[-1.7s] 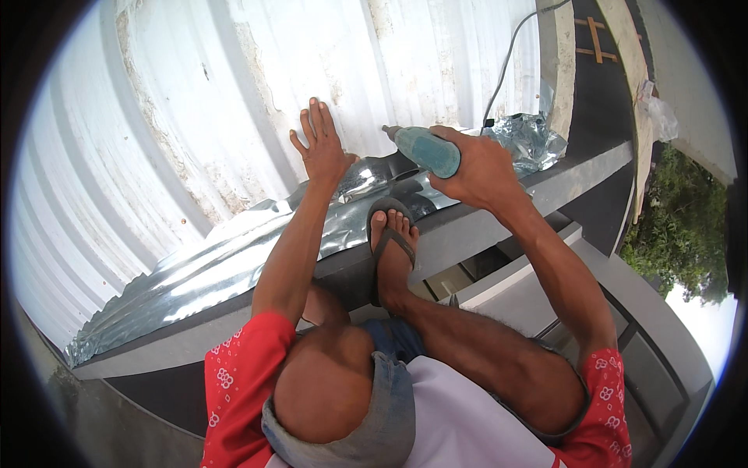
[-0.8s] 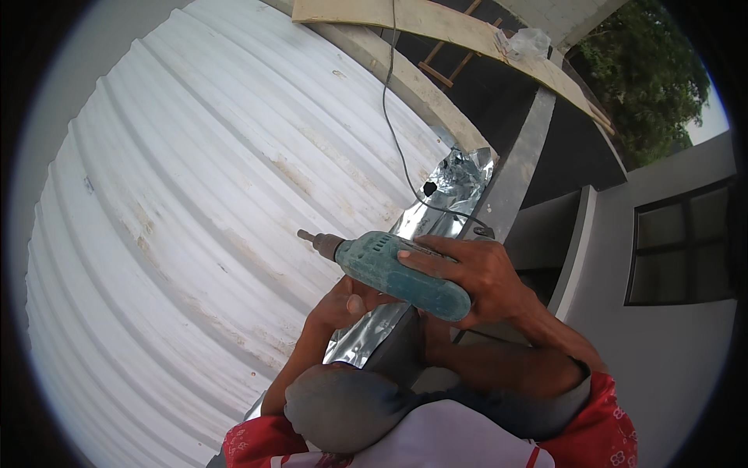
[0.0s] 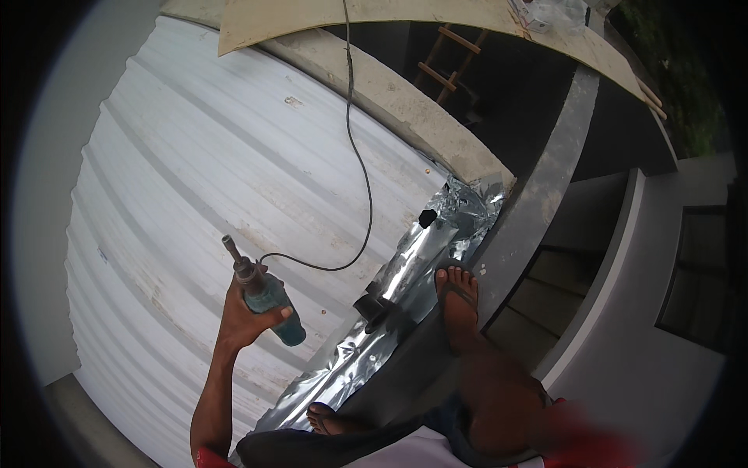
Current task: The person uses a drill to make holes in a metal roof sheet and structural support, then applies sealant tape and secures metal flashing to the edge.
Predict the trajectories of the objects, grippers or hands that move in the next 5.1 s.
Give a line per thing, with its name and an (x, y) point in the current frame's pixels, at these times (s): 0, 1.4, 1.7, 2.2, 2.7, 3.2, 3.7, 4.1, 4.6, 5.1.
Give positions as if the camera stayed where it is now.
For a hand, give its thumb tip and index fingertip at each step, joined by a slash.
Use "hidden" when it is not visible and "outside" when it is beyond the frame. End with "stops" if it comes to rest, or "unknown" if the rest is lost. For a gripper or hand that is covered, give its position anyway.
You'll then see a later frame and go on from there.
teal corded electric drill: (268, 298) (318, 244) (316, 244) (320, 252) stops
black flanged pipe fitting: (374, 308) (374, 308) (374, 308) (374, 308) (358, 347) (345, 323) (449, 239) (467, 239) (470, 236) (483, 241)
left hand: (286, 311)/(267, 271) (340, 240)/(309, 201) (342, 244)/(307, 207) (369, 324)/(361, 316) (356, 352)/(352, 357) (343, 332)/(350, 347) (435, 246)/(452, 260) (449, 272)/(455, 295) (453, 269)/(454, 291) (465, 274)/(444, 281)
right hand: (445, 281)/(453, 272) (498, 212)/(503, 202) (523, 213)/(525, 203) (530, 169)/(527, 160) (502, 157)/(495, 150) (456, 213)/(438, 204) (486, 238)/(475, 214) (477, 230)/(480, 214) (477, 228)/(477, 216) (490, 227)/(484, 221)

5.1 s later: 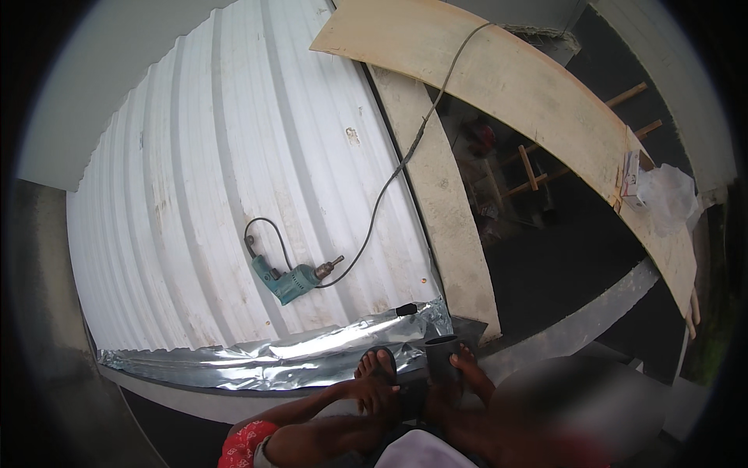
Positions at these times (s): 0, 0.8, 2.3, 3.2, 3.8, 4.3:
black flanged pipe fitting: (443, 357) (457, 349) (453, 350) (450, 356) (442, 357) (438, 355)
left hand: (397, 377)/(382, 367) (410, 379)/(381, 352) (410, 377)/(382, 356) (533, 430)/(520, 407) (411, 351)/(410, 319) (432, 342)/(425, 336)
right hand: (447, 357)/(453, 344) (462, 349)/(453, 348) (465, 346)/(450, 347) (455, 351)/(446, 349) (448, 352)/(454, 348) (447, 349)/(454, 342)

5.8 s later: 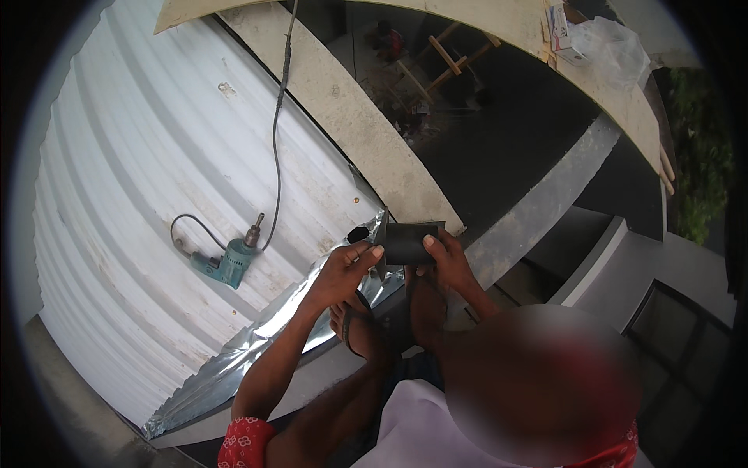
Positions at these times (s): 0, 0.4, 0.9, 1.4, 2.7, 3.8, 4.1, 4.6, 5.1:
black flanged pipe fitting: (406, 245) (409, 235) (410, 255) (386, 256) hidden hidden hidden hidden hidden
left hand: (378, 250)/(379, 260) (392, 263)/(390, 251) (364, 236)/(364, 227) (362, 256)/(356, 263) (358, 326)/(360, 336) (362, 316)/(357, 313) (366, 316)/(361, 314) (373, 267)/(368, 265) (387, 198)/(362, 184)
right hand: (423, 238)/(420, 232) (431, 233)/(420, 221) (444, 220)/(410, 227) (429, 223)/(413, 238) (446, 148)/(453, 148) (462, 211)/(468, 200) stops

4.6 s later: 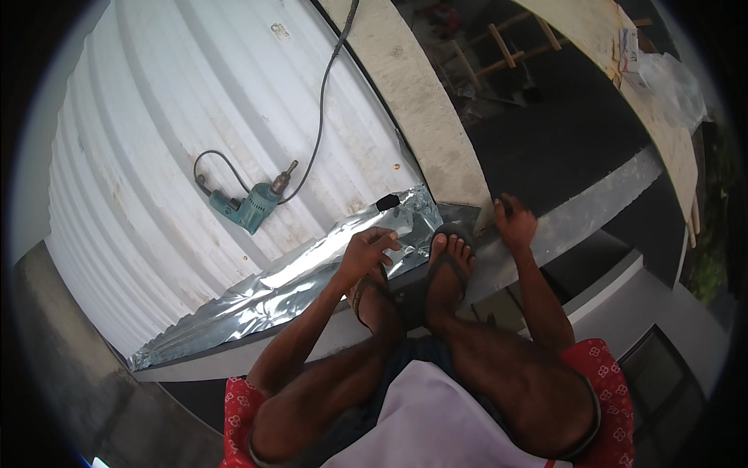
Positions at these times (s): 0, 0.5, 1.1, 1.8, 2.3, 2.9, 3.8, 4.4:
left hand: (397, 239)/(391, 236) (426, 171)/(401, 152) (421, 179)/(404, 150) (395, 220)/(392, 199) (393, 291)/(396, 277) (390, 289)/(393, 282) stops

